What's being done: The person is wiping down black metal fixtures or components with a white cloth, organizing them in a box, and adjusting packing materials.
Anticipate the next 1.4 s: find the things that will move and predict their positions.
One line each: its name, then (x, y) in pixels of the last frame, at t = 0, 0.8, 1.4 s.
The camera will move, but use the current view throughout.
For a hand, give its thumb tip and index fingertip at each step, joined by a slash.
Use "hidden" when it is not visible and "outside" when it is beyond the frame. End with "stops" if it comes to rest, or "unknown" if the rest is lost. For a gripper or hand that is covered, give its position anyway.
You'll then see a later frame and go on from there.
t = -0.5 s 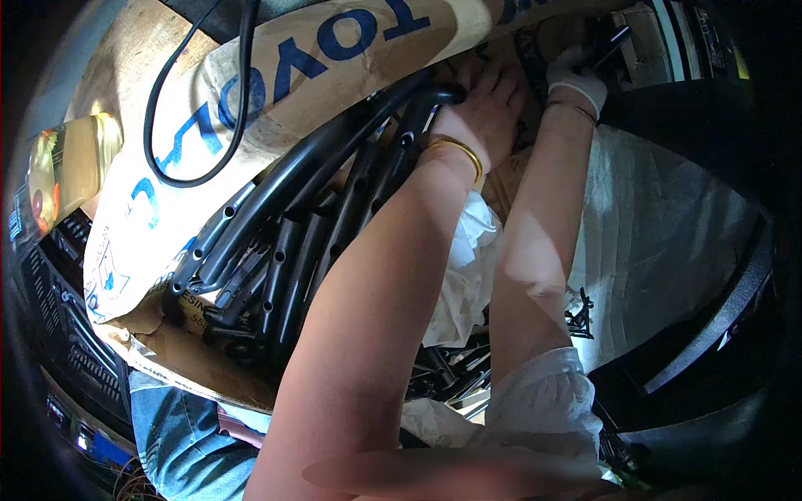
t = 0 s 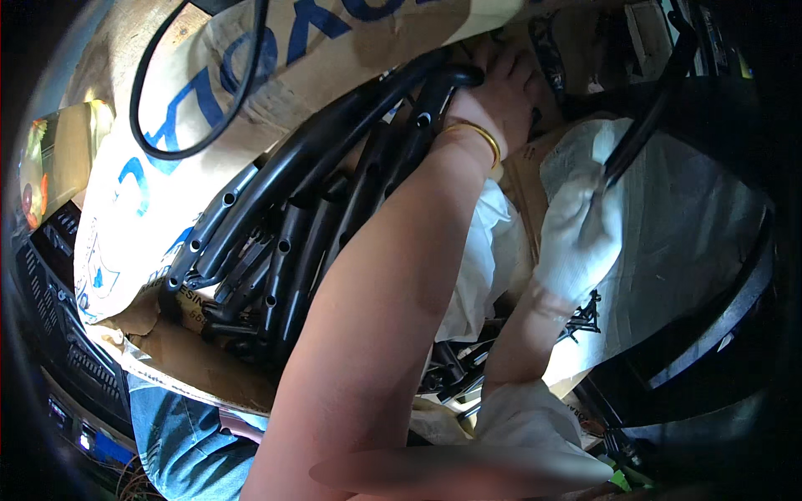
curved black metal tube: (649, 118) (611, 170) hidden
left hand: (522, 105)/(528, 80) (525, 115)/(532, 85) (265, 355)/(269, 312)
right hand: (619, 200)/(610, 171) (598, 230)/(585, 209) (604, 208)/(589, 193)

